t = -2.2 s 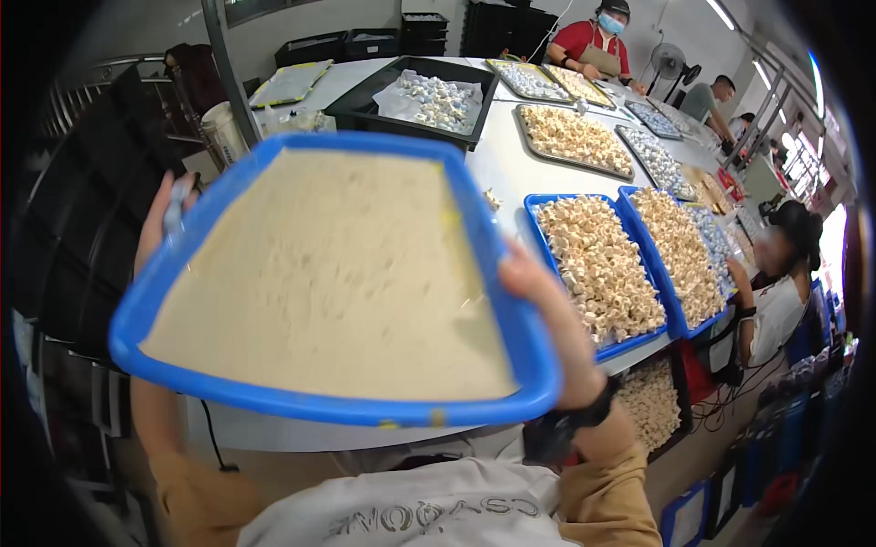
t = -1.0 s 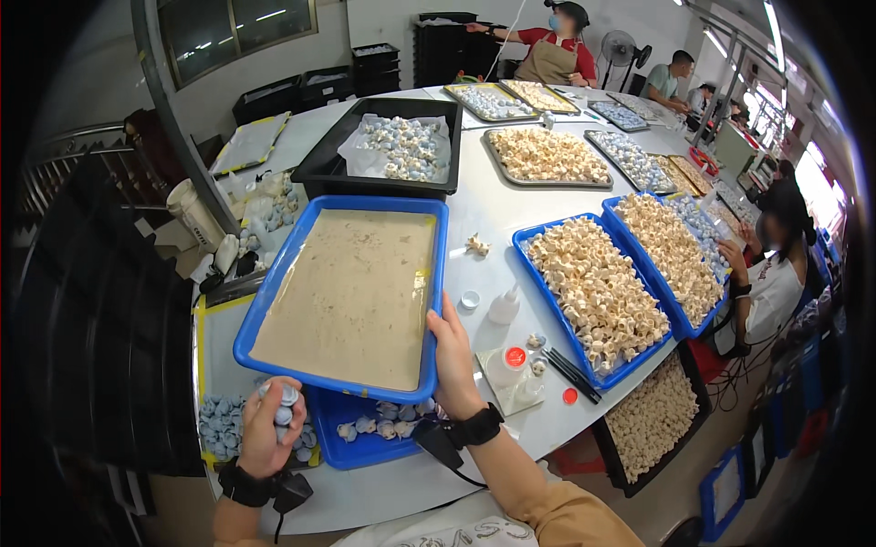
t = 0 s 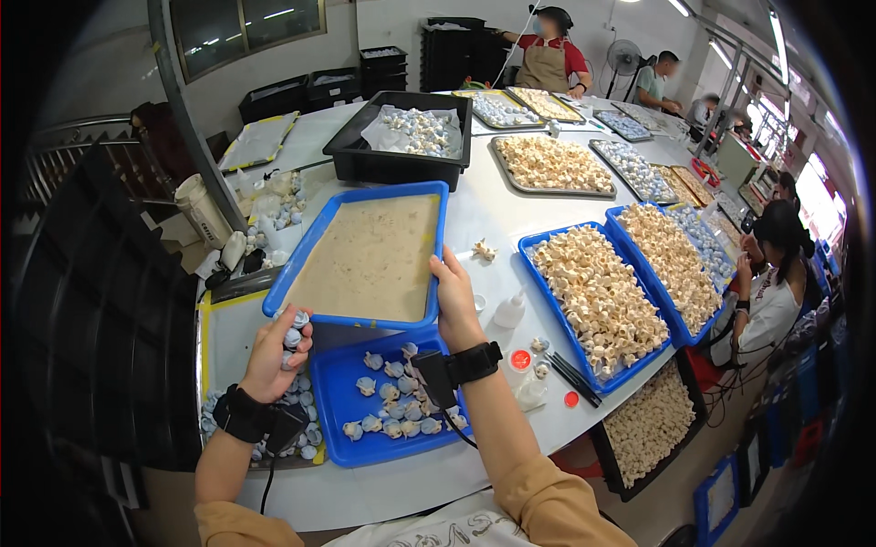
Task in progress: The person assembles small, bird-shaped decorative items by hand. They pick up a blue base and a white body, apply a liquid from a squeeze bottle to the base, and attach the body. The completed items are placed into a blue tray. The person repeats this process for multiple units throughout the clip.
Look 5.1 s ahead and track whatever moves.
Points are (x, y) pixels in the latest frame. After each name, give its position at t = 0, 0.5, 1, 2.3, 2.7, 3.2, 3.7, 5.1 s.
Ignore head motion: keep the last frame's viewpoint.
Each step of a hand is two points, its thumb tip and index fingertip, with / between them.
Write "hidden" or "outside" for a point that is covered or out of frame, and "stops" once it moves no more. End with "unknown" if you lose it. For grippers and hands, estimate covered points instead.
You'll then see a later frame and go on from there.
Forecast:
large blue tray with beige liner: (367, 257) (374, 241) (363, 262) (376, 258) (364, 270) (406, 283) stops
handful of light blue shells: (293, 338) (315, 321) (300, 336) (285, 288) (259, 240) (313, 248) (287, 285) (375, 440)
left hand: (290, 306)/(309, 315) (315, 293)/(329, 307) (302, 305)/(313, 322) (299, 274)/(298, 282) (277, 246)/(271, 249) (326, 254)/(319, 254) (302, 270)/(304, 287) (367, 421)/(389, 419)
right hand: (433, 257)/(430, 243) (436, 236)/(434, 227) (397, 277)/(408, 239) (471, 466)/(455, 455) (453, 464)/(439, 449) (450, 459)/(438, 444) (665, 352)/(656, 348) (638, 326)/(644, 309)

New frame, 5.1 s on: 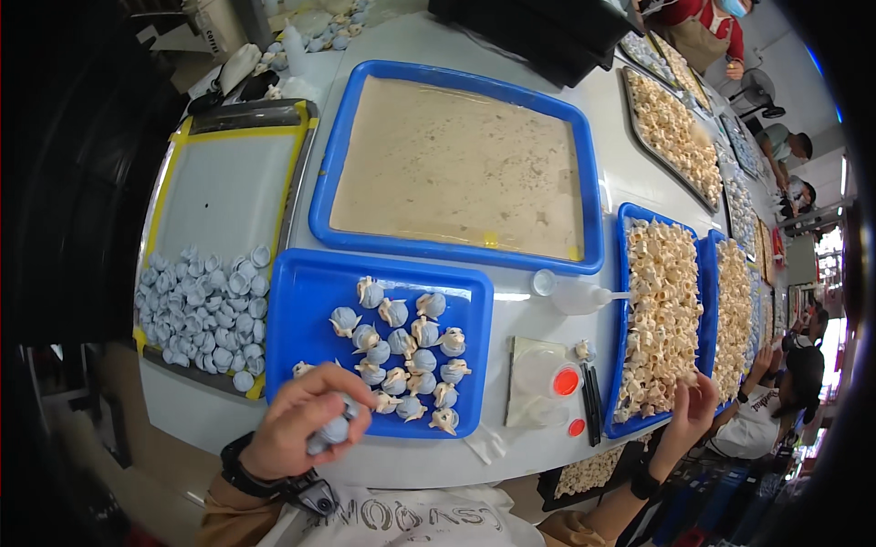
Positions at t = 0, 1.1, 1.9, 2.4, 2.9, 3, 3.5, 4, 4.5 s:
handful of light blue shells: (333, 427) (354, 363) (361, 399) (368, 426) (426, 466) (419, 466) (421, 451) stops
cream figurine body: (691, 379) (499, 482) (491, 485) (512, 483) (477, 493) (470, 494) (609, 468) (571, 429) (565, 423)
light blue shell: hidden hidden hidden (417, 439) (459, 477) (453, 479) (459, 463) stops
left hand: (331, 394)/(364, 397) (372, 363)/(365, 352) (373, 376)/(381, 352) (422, 462)/(408, 421) (455, 494)/(462, 464) (447, 491)/(458, 467) (459, 480)/(458, 451) (457, 489)/(451, 436) (456, 491)/(456, 441)
right hand: (682, 388)/(698, 375) (505, 493)/(502, 466) (493, 503)/(500, 479) (499, 505)/(518, 471) (455, 505)/(482, 486) (450, 506)/(476, 489) (608, 487)/(618, 458) (556, 436)/(580, 422) (555, 433)/(572, 408)

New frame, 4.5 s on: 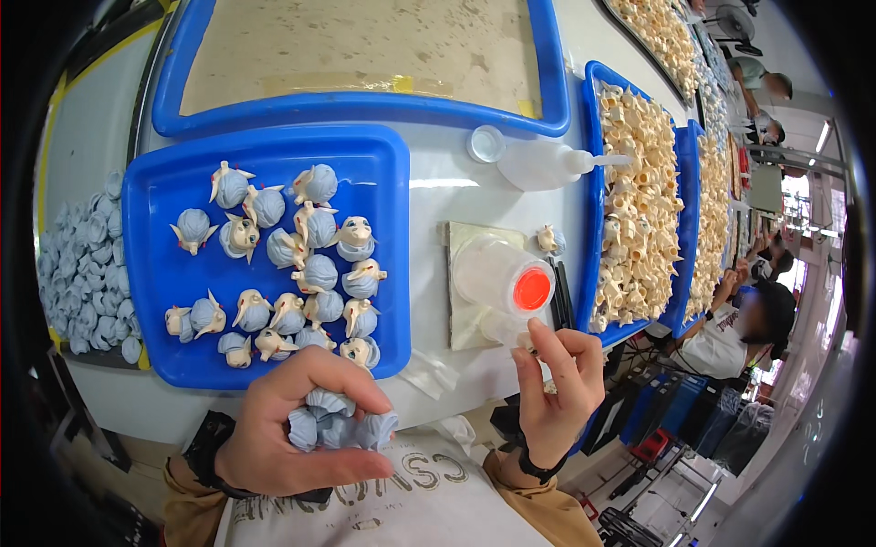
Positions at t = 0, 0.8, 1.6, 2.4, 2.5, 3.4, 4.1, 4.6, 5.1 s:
handful of light blue shells: (322, 420) (327, 410) (333, 411) (340, 439) (337, 439) (338, 424) (345, 443) (377, 474) (353, 512)
cream figurine body: (528, 342) (534, 345) (530, 338) (466, 458) (460, 460) (431, 442) (431, 441) (438, 467) (429, 524)
light blue shell: (375, 431) (383, 412) (392, 412) (410, 444) (410, 446) (411, 424) (417, 435) (426, 466) (321, 400)
left hand: (387, 475)/(373, 400) (378, 440)/(383, 385) (385, 441)/(393, 392) (401, 488)/(404, 425) (402, 493)/(404, 426) (402, 459)/(397, 412) (391, 465)/(406, 430) (419, 483)/(425, 480) outside/(413, 529)
right hand: (517, 355)/(537, 323) (519, 356)/(544, 333) (517, 353)/(538, 322) (438, 486)/(476, 445) (432, 488)/(466, 448) (389, 464)/(418, 436) (393, 484)/(436, 440) (382, 518)/(425, 471) outside/(417, 542)

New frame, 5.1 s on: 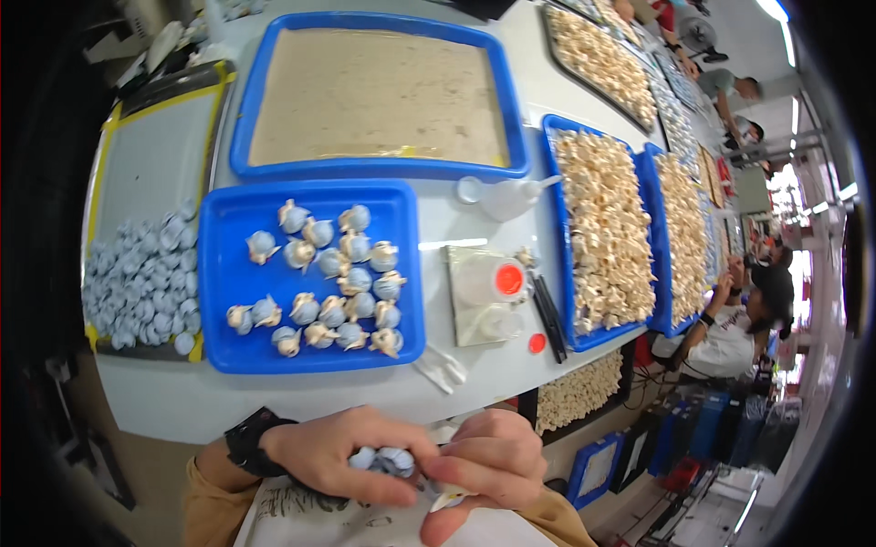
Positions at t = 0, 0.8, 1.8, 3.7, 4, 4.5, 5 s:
handful of light blue shells: (382, 462) (289, 383) (317, 372) (320, 398) (345, 404) (330, 398) (321, 380)
cream figurine body: (449, 495) (227, 213) stops
light blue shell: (358, 378) (229, 217) stops
translucent squeeze bottle: (511, 198) (511, 198) (573, 385) (567, 262) (517, 206) stops
left hand: (411, 507)/(434, 481) (278, 349)/(316, 368) (317, 360)/(341, 362) (304, 374)/(337, 382) (336, 404)/(363, 390) (318, 396)/(357, 404) (322, 385)/(357, 377)
right hand: outside/(437, 466) (526, 222)/(540, 201) (568, 399)/(577, 367) (566, 286)/(579, 256) (512, 224)/(526, 193) (597, 306)/(611, 282) (615, 312)/(627, 294)

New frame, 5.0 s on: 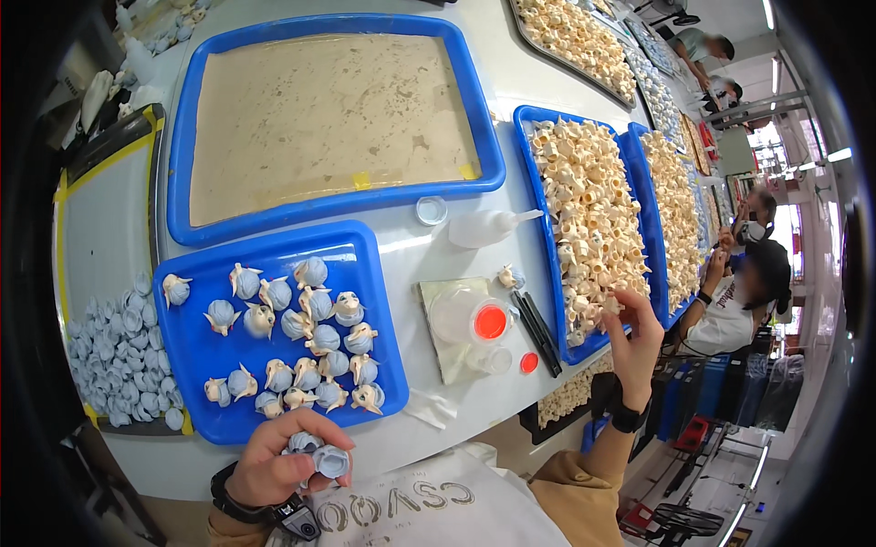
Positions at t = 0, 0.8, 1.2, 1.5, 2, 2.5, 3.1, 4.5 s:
handful of light blue shells: (304, 451) (359, 484) (372, 485) (367, 482) (342, 472) (333, 465) (333, 463) (335, 457)
cream figurine body: (612, 304) (415, 486) (435, 492) (420, 479) (569, 418) (524, 372) (512, 367) (416, 474)
light blue shell: (331, 462) (398, 498) (410, 496) (403, 492) (375, 478) (375, 469) (378, 467) (388, 459)
left hand: (304, 459)/(340, 440) (383, 503)/(404, 477) (402, 508)/(422, 480) (397, 505)/(416, 477) (373, 493)/(398, 467) (368, 492)/(388, 453) (364, 486)/(378, 456) (375, 482)/(389, 444)
right hand: (607, 316)/(619, 296) (418, 498)/(411, 465) (437, 507)/(437, 475) (425, 493)/(428, 466) (569, 423)/(591, 405) (522, 386)/(537, 363) (515, 384)/(524, 359) (422, 482)/(426, 466)

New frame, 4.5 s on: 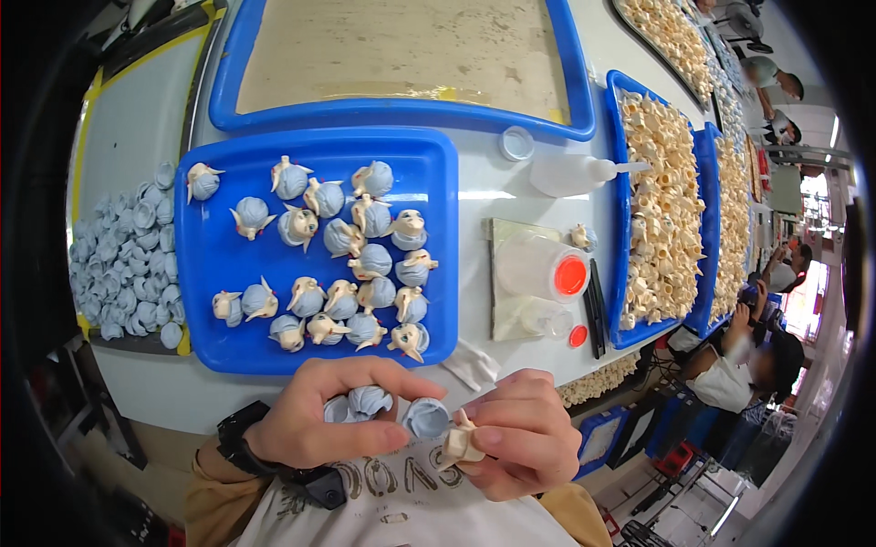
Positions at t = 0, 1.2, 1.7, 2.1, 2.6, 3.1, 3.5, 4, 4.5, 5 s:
handful of light blue shells: (357, 406) (299, 406) (320, 393) (338, 400) (337, 406) (344, 411) (335, 392) (335, 397) (342, 393) (362, 404)
cream figurine body: (461, 442) (408, 302) (389, 284) stops
light blue shell: (426, 418) (411, 303) (392, 290) stops
cream figurine body: hidden hidden (638, 329) (663, 337) (603, 361) (579, 340) (568, 336) (562, 332) (569, 336) (438, 421)
light blue shell: hidden hidden hidden (368, 367) (355, 367) (356, 370) (363, 383) (364, 391) (385, 409) (411, 417)
left hand: (401, 444)/(424, 400) (273, 395)/(346, 384) (287, 358)/(356, 371) (344, 358)/(404, 340) (317, 359)/(370, 353) (320, 338)/(370, 358) (324, 377)/(380, 371) (325, 391)/(382, 375) (370, 423)/(399, 390) (410, 438)/(421, 402)
right hand: (453, 450)/(470, 433) (416, 367)/(406, 302) (627, 330)/(637, 319) (656, 341)/(671, 330) (608, 376)/(610, 342) (567, 355)/(591, 336) (552, 347)/(580, 328) (552, 344)/(576, 321) (556, 349)/(585, 333) (430, 447)/(447, 412)

